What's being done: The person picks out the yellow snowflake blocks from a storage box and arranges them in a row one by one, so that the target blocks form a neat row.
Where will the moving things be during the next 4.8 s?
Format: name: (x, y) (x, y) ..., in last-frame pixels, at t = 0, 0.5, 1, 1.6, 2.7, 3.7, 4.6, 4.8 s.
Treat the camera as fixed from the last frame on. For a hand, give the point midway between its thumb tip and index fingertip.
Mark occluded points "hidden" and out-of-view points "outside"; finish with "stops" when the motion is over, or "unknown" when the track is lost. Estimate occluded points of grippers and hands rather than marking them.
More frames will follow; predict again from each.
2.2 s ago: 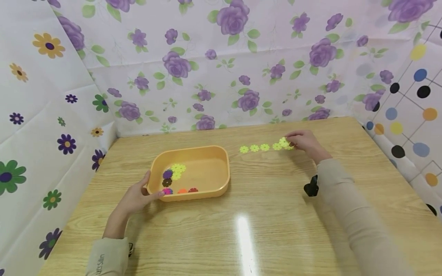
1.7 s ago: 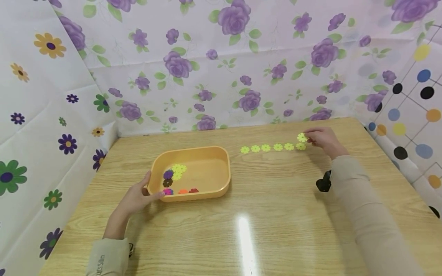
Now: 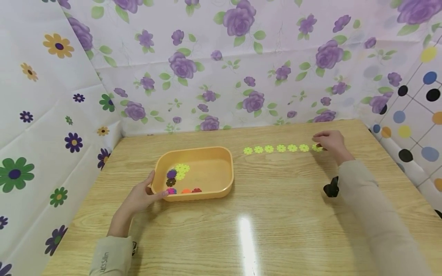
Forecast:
right hand: (307, 137) (288, 137) (265, 143) (233, 157) (181, 163) (167, 154) (181, 171) (183, 171)

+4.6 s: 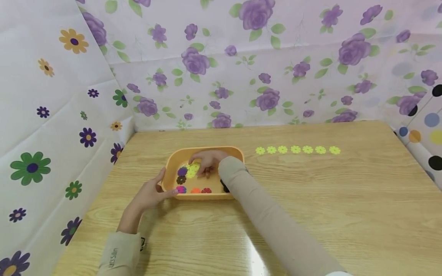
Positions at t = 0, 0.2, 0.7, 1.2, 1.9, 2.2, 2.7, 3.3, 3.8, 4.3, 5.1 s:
yellow snowflake block: (195, 167) (195, 167) (195, 167) (195, 169) (191, 167) (185, 162) (191, 157) (212, 151) (231, 147) (254, 146) (285, 146)
right hand: (191, 169) (193, 170) (195, 170) (195, 171) (195, 166) (189, 160) (195, 155) (216, 149) (234, 146) (255, 147) (285, 147)

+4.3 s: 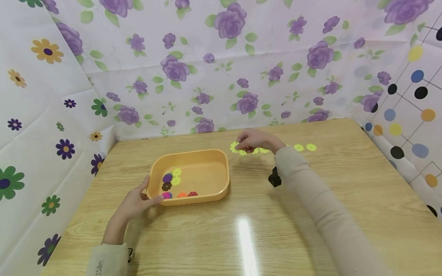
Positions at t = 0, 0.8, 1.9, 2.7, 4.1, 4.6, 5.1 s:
yellow snowflake block: (235, 147) (264, 145) (303, 142) (322, 142) hidden (323, 148) (323, 148)
right hand: (237, 148) (265, 147) (299, 143) (317, 143) (295, 133) (271, 130) (246, 131)

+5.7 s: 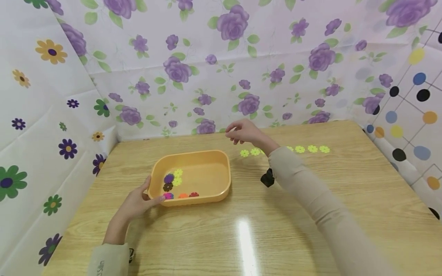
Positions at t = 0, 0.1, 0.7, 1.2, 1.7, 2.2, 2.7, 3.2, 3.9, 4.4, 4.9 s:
yellow snowflake block: (177, 181) (177, 181) (177, 181) (177, 181) (177, 181) (177, 181) (177, 181) (180, 181) (178, 179) (177, 170) (184, 165)
right hand: (223, 134) (218, 134) (189, 139) (173, 147) (173, 167) (177, 179) (179, 180) (181, 180) (177, 175) (175, 166) (182, 161)

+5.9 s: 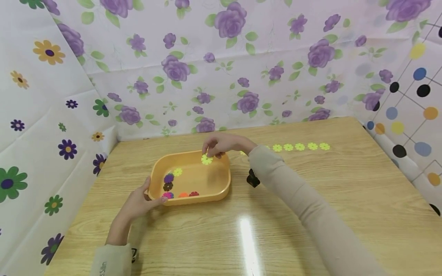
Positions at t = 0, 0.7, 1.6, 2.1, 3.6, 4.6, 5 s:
yellow snowflake block: (207, 159) (231, 154) (270, 152) (295, 151) (336, 147) stops
right hand: (204, 155) (228, 150) (267, 148) (291, 147) (333, 145) (328, 132) (307, 128)

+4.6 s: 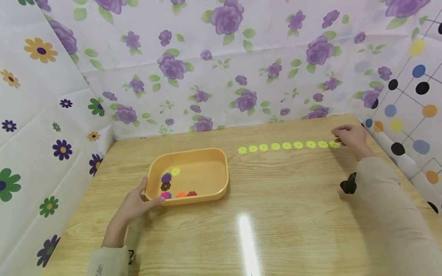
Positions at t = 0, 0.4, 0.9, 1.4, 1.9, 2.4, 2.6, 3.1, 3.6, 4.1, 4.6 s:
right hand: (326, 130) (306, 126) (276, 128) (246, 127) (219, 128) (193, 136) (185, 138) (165, 142) (168, 161) (176, 171) (177, 175)

